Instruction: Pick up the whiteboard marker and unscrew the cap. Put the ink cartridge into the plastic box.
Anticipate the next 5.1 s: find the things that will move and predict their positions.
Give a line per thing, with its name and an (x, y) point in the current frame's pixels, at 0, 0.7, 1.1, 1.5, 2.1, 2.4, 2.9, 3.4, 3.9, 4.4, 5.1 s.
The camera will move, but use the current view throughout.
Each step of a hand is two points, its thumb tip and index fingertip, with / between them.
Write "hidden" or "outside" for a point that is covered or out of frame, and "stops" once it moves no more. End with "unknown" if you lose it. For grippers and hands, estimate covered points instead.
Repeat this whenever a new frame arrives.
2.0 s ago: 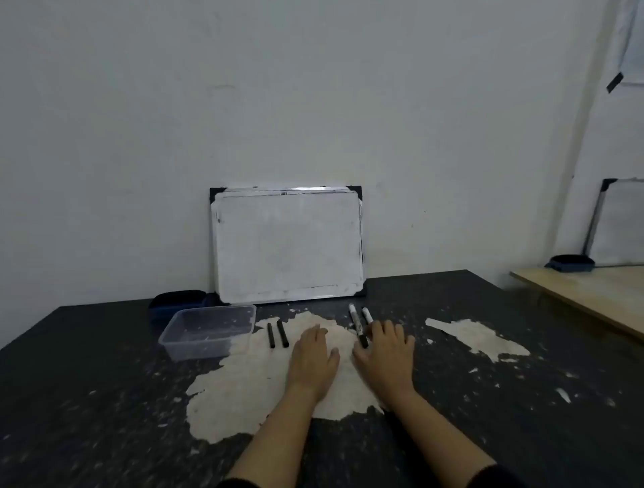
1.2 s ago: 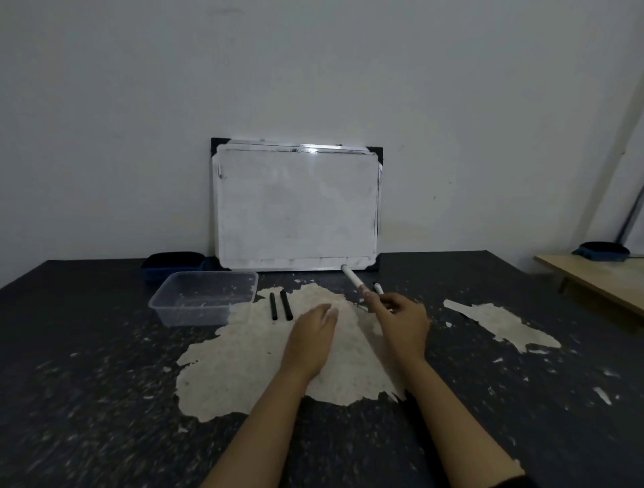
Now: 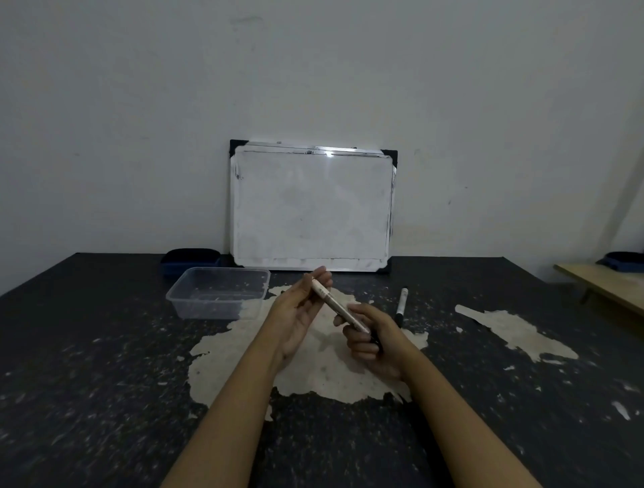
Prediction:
white marker with red label: (344, 313) (331, 306) (328, 308) (322, 309) (358, 294) (358, 288) (353, 294) (348, 271) (354, 279) (342, 284) (310, 279)
white screw end cap: (315, 284) (307, 287) (310, 282) (302, 288) (307, 285) (330, 332) (329, 337) stops
black ink cartridge: hidden hidden hidden hidden hidden hidden hidden (326, 318) (323, 316) (280, 303) hidden
left hand: (310, 276)/(326, 273) (305, 279)/(313, 281) (306, 272)/(320, 275) (300, 276)/(310, 283) (318, 285)/(323, 287) (347, 342)/(335, 302) (306, 287)/(326, 297) (329, 298)/(350, 307) (328, 308)/(340, 314) (287, 289)/(292, 292) (238, 289)/(213, 289)
right hand: (345, 307)/(330, 326) (333, 303)/(323, 311) (336, 299)/(324, 317) (326, 307)/(326, 330) (362, 301)/(347, 307) (363, 296)/(362, 290) (364, 288)/(368, 277) (353, 257)/(373, 233) (370, 272)/(363, 262) (343, 293)/(346, 283) (310, 292)/(317, 285)

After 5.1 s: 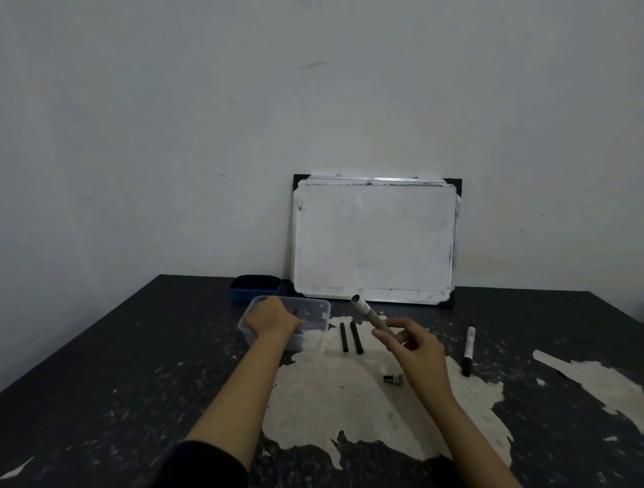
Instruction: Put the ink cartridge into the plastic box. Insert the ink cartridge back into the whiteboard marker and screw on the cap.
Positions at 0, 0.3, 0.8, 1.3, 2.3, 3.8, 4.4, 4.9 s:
white marker with red label: (376, 321) (378, 318) (393, 315) (404, 310) (403, 313) (407, 321) (388, 334) (386, 337)
white screw end cap: (391, 379) (391, 379) (391, 379) (391, 379) (391, 379) (367, 317) (363, 310) (359, 311)
black ink cartridge: (356, 338) (356, 338) (356, 338) (367, 325) (383, 271) hidden hidden hidden
left hand: (301, 321)/(278, 319) (302, 309)/(283, 310) (353, 306)/(344, 304) (367, 328)/(346, 317) (384, 278)/(385, 280) (370, 315)/(369, 315) (362, 309)/(362, 302) (354, 303)/(361, 295)
right hand: (375, 334)/(382, 326) (377, 332)/(384, 325) (393, 330)/(397, 330) (405, 329)/(408, 332) (406, 328)/(408, 321) (412, 334)/(411, 328) (393, 343)/(392, 332) (386, 340)/(378, 338)

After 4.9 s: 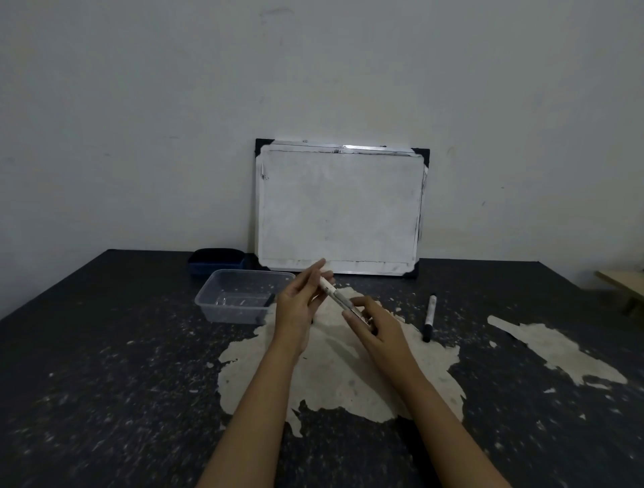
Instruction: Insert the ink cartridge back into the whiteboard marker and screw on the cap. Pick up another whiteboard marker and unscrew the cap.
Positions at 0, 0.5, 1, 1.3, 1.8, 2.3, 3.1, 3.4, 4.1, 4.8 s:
white marker with red label: (349, 307) (346, 302) (347, 300) (350, 303) (370, 286) (410, 310) (415, 310) (412, 303) stops
white marker with black ends: (430, 317) (430, 317) (430, 317) (430, 317) (430, 317) (430, 317) (439, 305) (424, 284) (365, 316) (357, 320)
white screw end cap: (323, 282) (328, 277) (327, 272) (331, 279) (354, 264) (395, 276) (409, 291) (406, 286) stops
black screw end cap: (434, 294) (434, 294) (434, 294) (434, 294) (434, 294) (434, 294) (433, 289) (414, 256) (393, 284) (369, 316)
left hand: (318, 274)/(326, 265) (321, 270)/(335, 265) (307, 259)/(335, 261) (329, 274)/(335, 265) (363, 269)/(364, 267) (406, 278)/(403, 293) (412, 281)/(401, 291) (401, 268)/(405, 283) (363, 312)/(365, 307) (353, 312)/(359, 326)
right hand: (349, 310)/(341, 308) (355, 301)/(338, 307) (357, 298)/(333, 307) (358, 299)/(334, 307) (377, 291)/(359, 295) (435, 316)/(442, 320) (433, 318)/(437, 321) (425, 299)/(424, 297) (375, 304)/(373, 307) (367, 309)/(366, 327)

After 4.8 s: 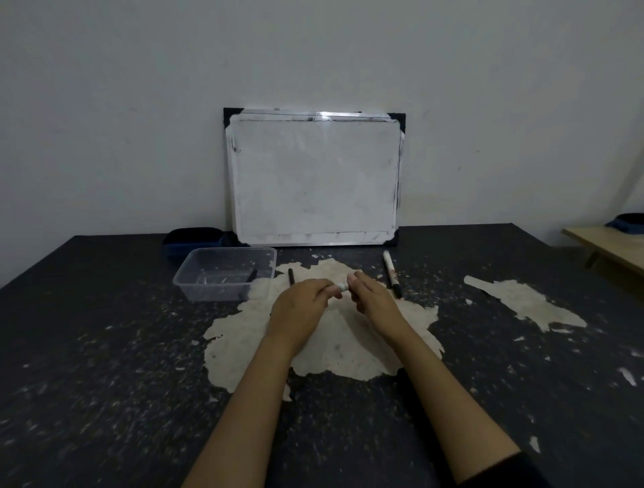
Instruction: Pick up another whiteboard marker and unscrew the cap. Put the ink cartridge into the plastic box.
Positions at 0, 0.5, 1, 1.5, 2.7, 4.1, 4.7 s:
white marker with black ends: (339, 288) (314, 312) (307, 311) (325, 286) (319, 277) (197, 257) (239, 251)
black screw end cap: (351, 284) (344, 289) (356, 274) hidden (356, 296) stops
black ink cartridge: hidden hidden hidden hidden (352, 262) (231, 275) hidden
left hand: (335, 280)/(342, 294) (327, 288)/(339, 307) (319, 283)/(330, 297) (329, 287)/(329, 275) (321, 283)/(318, 281) (193, 261)/(195, 263) (237, 256)/(242, 258)
right hand: (349, 277)/(349, 294) (341, 279)/(345, 296) (362, 276)/(358, 280) (358, 273)/(343, 274) (357, 254)/(355, 258) (230, 269)/(244, 262) (285, 277)/(304, 277)

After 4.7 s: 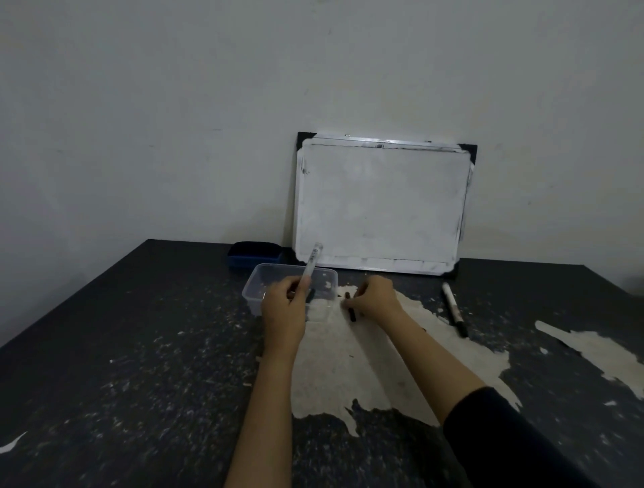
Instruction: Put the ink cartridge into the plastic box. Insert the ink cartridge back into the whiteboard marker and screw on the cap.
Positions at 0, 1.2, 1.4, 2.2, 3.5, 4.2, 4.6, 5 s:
white marker with black ends: (308, 272) (387, 307) (384, 306) (376, 305) (386, 315) (399, 317) (394, 313) (407, 315)
black screw end cap: (418, 330) (418, 330) (418, 330) (416, 307) (403, 301) (416, 308) (410, 299) (415, 281)
black ink cartridge: (350, 307) (415, 285) (410, 286) hidden hidden hidden hidden hidden
left hand: (306, 276)/(308, 278) (375, 310)/(382, 309) (372, 308)/(381, 308) (364, 309)/(371, 310) (381, 314)/(391, 325) (391, 314)/(395, 325) (387, 310)/(397, 323) (407, 310)/(418, 313)
right hand: (343, 300)/(360, 302) (417, 280)/(423, 270) (409, 283)/(410, 276) (417, 312)/(417, 303) (401, 296)/(399, 301) (416, 300)/(410, 320) (411, 307)/(408, 297) (467, 306)/(467, 299)

